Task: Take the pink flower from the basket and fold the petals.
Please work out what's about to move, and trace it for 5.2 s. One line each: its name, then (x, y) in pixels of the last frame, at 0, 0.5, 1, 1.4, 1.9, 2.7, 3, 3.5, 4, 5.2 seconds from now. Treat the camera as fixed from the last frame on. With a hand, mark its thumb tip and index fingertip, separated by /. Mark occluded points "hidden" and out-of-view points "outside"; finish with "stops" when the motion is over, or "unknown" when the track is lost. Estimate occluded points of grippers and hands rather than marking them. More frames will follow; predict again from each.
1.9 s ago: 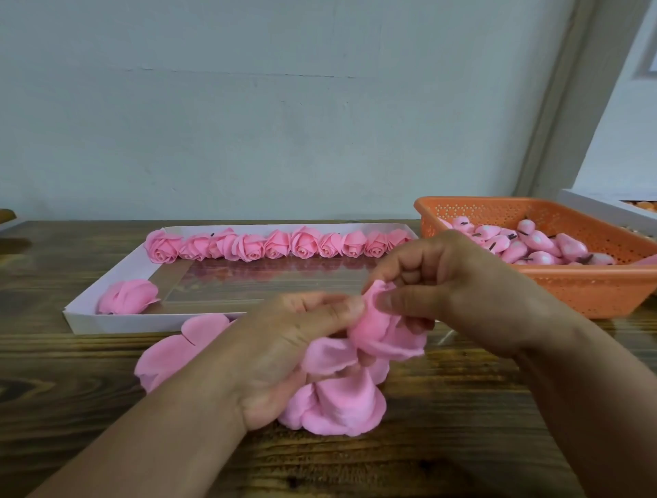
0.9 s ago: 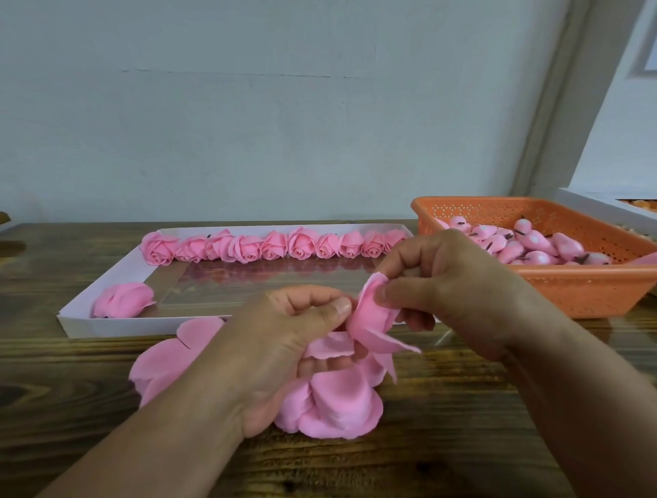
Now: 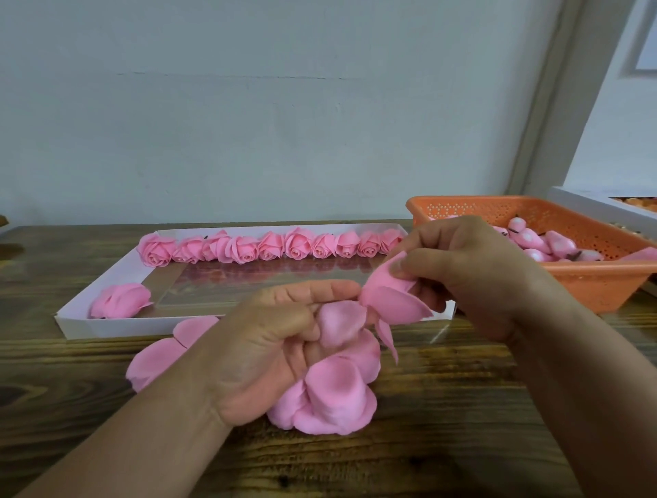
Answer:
pink folded foam rose: (384, 298) (362, 315) (345, 317) (346, 315) (356, 299) (352, 309) (358, 322) (369, 310) (369, 313) (383, 297)
left hand: (320, 345)/(368, 305) (343, 315)/(353, 305) (357, 297)/(364, 278) (372, 309)/(347, 280) (356, 301)/(379, 269) (360, 307)/(376, 325) (370, 322)/(377, 340) (338, 335)/(372, 313) (365, 346)/(369, 328) (322, 352)/(369, 314)
right hand: (391, 269)/(391, 275) (363, 293)/(367, 299) (348, 295)/(350, 304) (349, 289)/(356, 307) (358, 275)/(361, 289) (347, 287)/(355, 292) (351, 299)/(354, 294) (373, 284)/(375, 287) (367, 287)/(372, 295) (384, 269)/(386, 275)

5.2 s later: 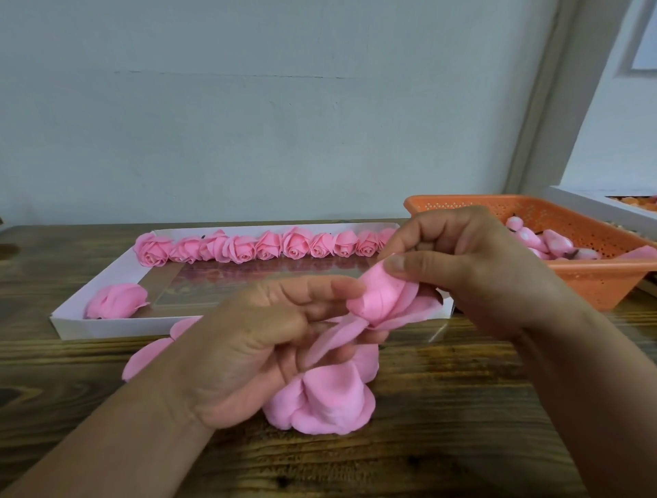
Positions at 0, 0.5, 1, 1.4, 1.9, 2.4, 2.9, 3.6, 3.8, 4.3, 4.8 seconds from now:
pink folded foam rose: (382, 296) (392, 295) (364, 321) (361, 323) (360, 308) (354, 306) (348, 314) (352, 318) (351, 315) (362, 306) (376, 301)
left hand: (321, 351)/(367, 313) (345, 359)/(396, 291) (392, 361)/(377, 322) (362, 329)/(342, 308) (357, 310)/(366, 284) (352, 321)/(361, 293) (359, 323)/(354, 304) (357, 317)/(364, 292) (358, 318)/(370, 299) (368, 341)/(367, 284) (365, 358)/(392, 286)
right hand: (382, 268)/(384, 274) (395, 264)/(391, 273) (362, 291)/(362, 297) (348, 293)/(358, 303) (364, 277)/(364, 292) (357, 294)/(360, 294) (346, 285)/(349, 295) (336, 279)/(359, 298) (346, 285)/(356, 296) (367, 276)/(373, 289) (377, 268)/(383, 280)

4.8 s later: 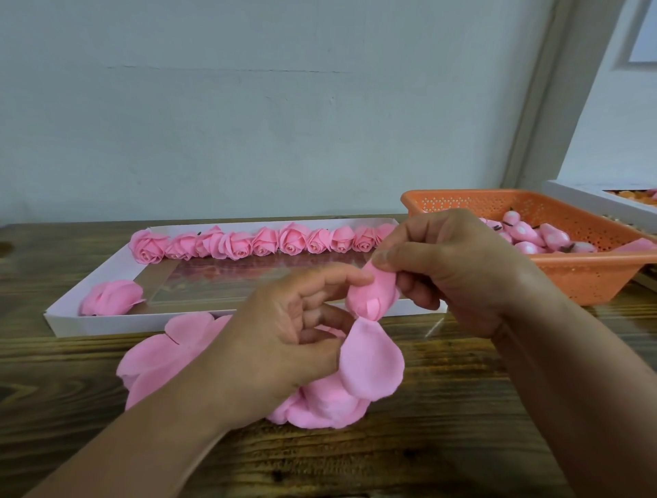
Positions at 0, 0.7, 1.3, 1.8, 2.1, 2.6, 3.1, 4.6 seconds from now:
pink folded foam rose: (371, 295) (357, 299) (355, 302) (362, 301) (362, 296) (347, 280) (332, 262) (337, 263)
left hand: (359, 351)/(386, 279) (360, 305)/(338, 278) (343, 297)/(363, 275) (346, 303)/(373, 273) (350, 297)/(381, 297) (334, 282)/(364, 288) (321, 260)/(347, 265) (333, 263)/(367, 257)
right hand: (372, 262)/(378, 274) (361, 272)/(363, 286) (360, 270)/(362, 288) (369, 274)/(368, 286) (363, 262)/(370, 280) (367, 241)/(365, 239) (376, 240)/(376, 253) (361, 251)/(359, 263)

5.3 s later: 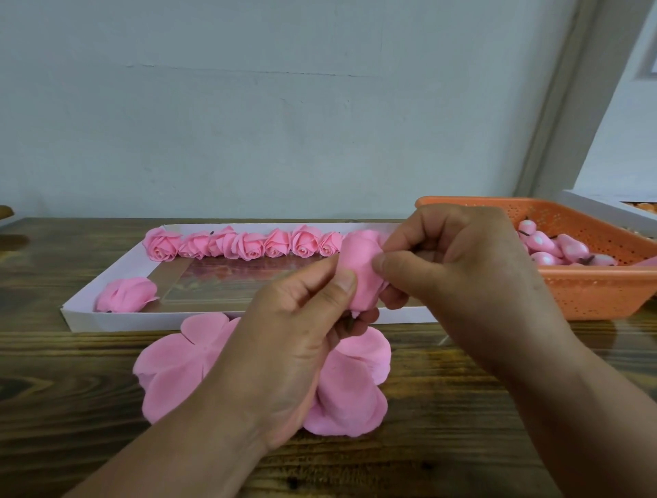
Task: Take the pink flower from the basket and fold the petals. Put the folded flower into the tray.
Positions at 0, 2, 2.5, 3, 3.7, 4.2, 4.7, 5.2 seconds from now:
pink folded foam rose: (361, 271) hidden hidden (292, 285) (290, 275) (175, 230) hidden hidden

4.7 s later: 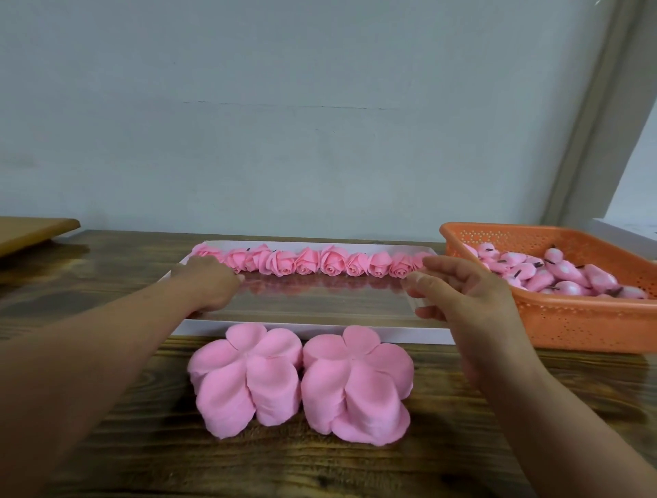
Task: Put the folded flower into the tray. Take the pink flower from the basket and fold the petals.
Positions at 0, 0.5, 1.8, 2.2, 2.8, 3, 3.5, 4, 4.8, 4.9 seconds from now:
pink five-petal foam sheet: (244, 356) (244, 356) (244, 356) (244, 356) (246, 348) (246, 346) (314, 277) (361, 295) (390, 313) (391, 313)
pink flower bud with stem: hidden hidden hidden hidden hidden hidden (577, 248) (447, 256) (399, 265) (400, 265)
left hand: (230, 267)/(230, 278) (217, 306)/(227, 278) unknown
right hand: (407, 274)/(417, 256) (422, 274)/(427, 260) unknown

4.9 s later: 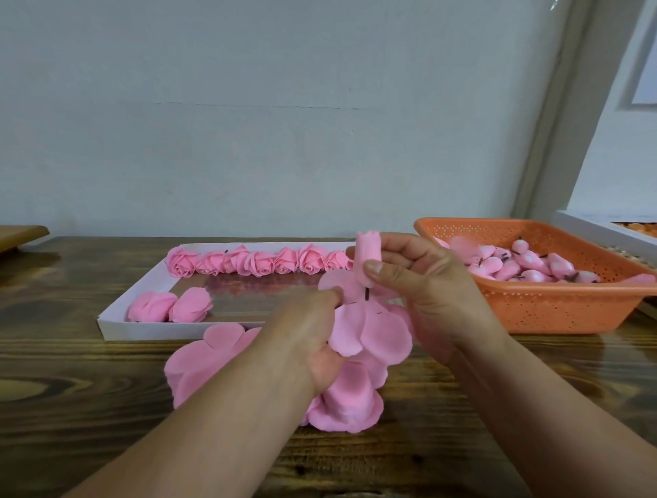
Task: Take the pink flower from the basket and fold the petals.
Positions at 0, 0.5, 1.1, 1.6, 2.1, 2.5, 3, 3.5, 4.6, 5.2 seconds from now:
pink five-petal foam sheet: (364, 306) (366, 321) (369, 321) (374, 318) (366, 317) (366, 313) (360, 321) (360, 319) (379, 273) (379, 293)
pink flower bud with stem: (368, 259) (368, 288) (376, 291) (381, 291) (370, 282) (368, 278) (363, 287) (368, 285) (401, 256) (389, 265)
left hand: (347, 293)/(354, 292) (346, 291)/(375, 304) (370, 309)/(370, 325) (382, 315)/(386, 305) (369, 309)/(374, 290) (367, 288)/(380, 292) (350, 281)/(367, 269) (357, 281)/(381, 274) (360, 293)/(371, 266) (385, 281)/(385, 278)
right hand: (368, 268)/(360, 245) (365, 302)/(366, 284) (371, 299)/(370, 282) (379, 299)/(370, 287) (366, 301)/(365, 288) (361, 296)/(378, 271) (356, 305)/(364, 286) (352, 307)/(364, 268) (389, 263)/(393, 257) (373, 281)/(380, 266)

